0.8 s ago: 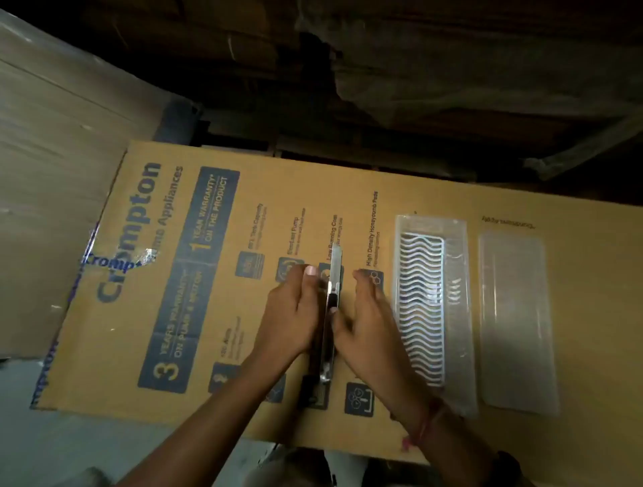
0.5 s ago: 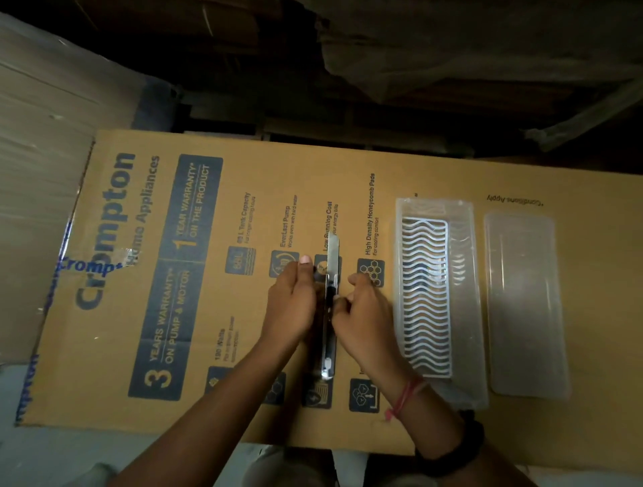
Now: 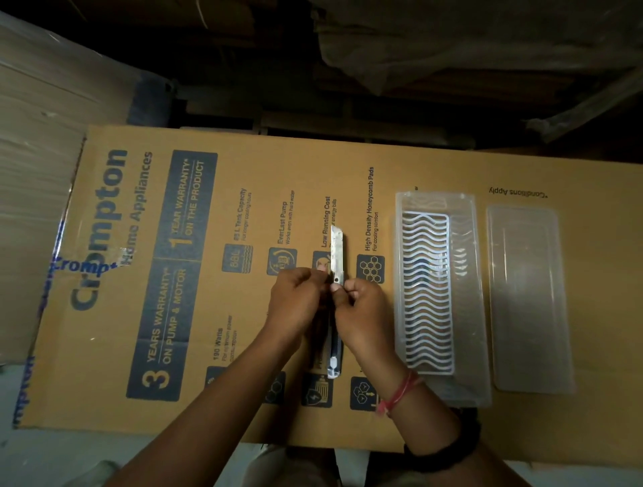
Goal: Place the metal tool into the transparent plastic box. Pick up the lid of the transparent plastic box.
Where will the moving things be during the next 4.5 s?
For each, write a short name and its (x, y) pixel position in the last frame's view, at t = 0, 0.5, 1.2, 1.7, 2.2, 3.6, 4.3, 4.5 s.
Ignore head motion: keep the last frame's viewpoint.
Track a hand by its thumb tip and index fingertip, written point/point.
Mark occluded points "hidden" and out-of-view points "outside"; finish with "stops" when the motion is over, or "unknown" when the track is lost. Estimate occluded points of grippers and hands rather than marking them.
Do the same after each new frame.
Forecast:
metal folding razor with dark handle: (336, 306) (368, 292) (430, 286) (451, 288) (425, 286) (424, 299) stops
transparent plastic lid: (528, 296) (528, 296) (528, 296) (528, 296) (528, 296) (529, 297) (517, 293) (472, 296)
left hand: (328, 264)/(336, 289) (359, 251)/(363, 251) (420, 229)/(428, 239) (440, 243)/(445, 247) (434, 235)/(434, 218) (455, 237)/(457, 219) (430, 235)/(425, 230) (421, 240)/(404, 245)
right hand: (334, 283)/(331, 292) (369, 262)/(361, 256) (424, 311)/(439, 287) (442, 299)/(449, 304) (436, 303)/(425, 301) (489, 314)/(551, 281) (469, 317)/(532, 261) (426, 322)/(493, 263)

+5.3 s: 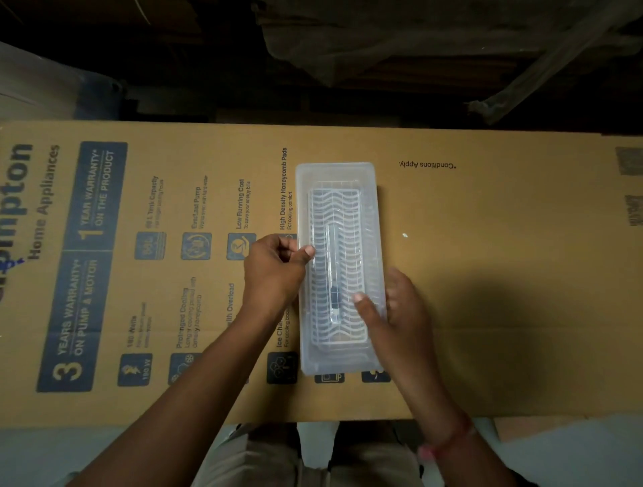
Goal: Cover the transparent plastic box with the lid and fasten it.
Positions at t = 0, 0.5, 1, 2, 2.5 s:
left hand: (310, 242)/(300, 249) (309, 282)/(305, 309) (312, 291)/(310, 310) (301, 151)/(301, 175) (302, 151)/(300, 175)
right hand: (353, 292)/(365, 269) (374, 345)/(381, 344) (373, 308)/(375, 310) (358, 173)/(365, 175) (361, 161)/(362, 170)

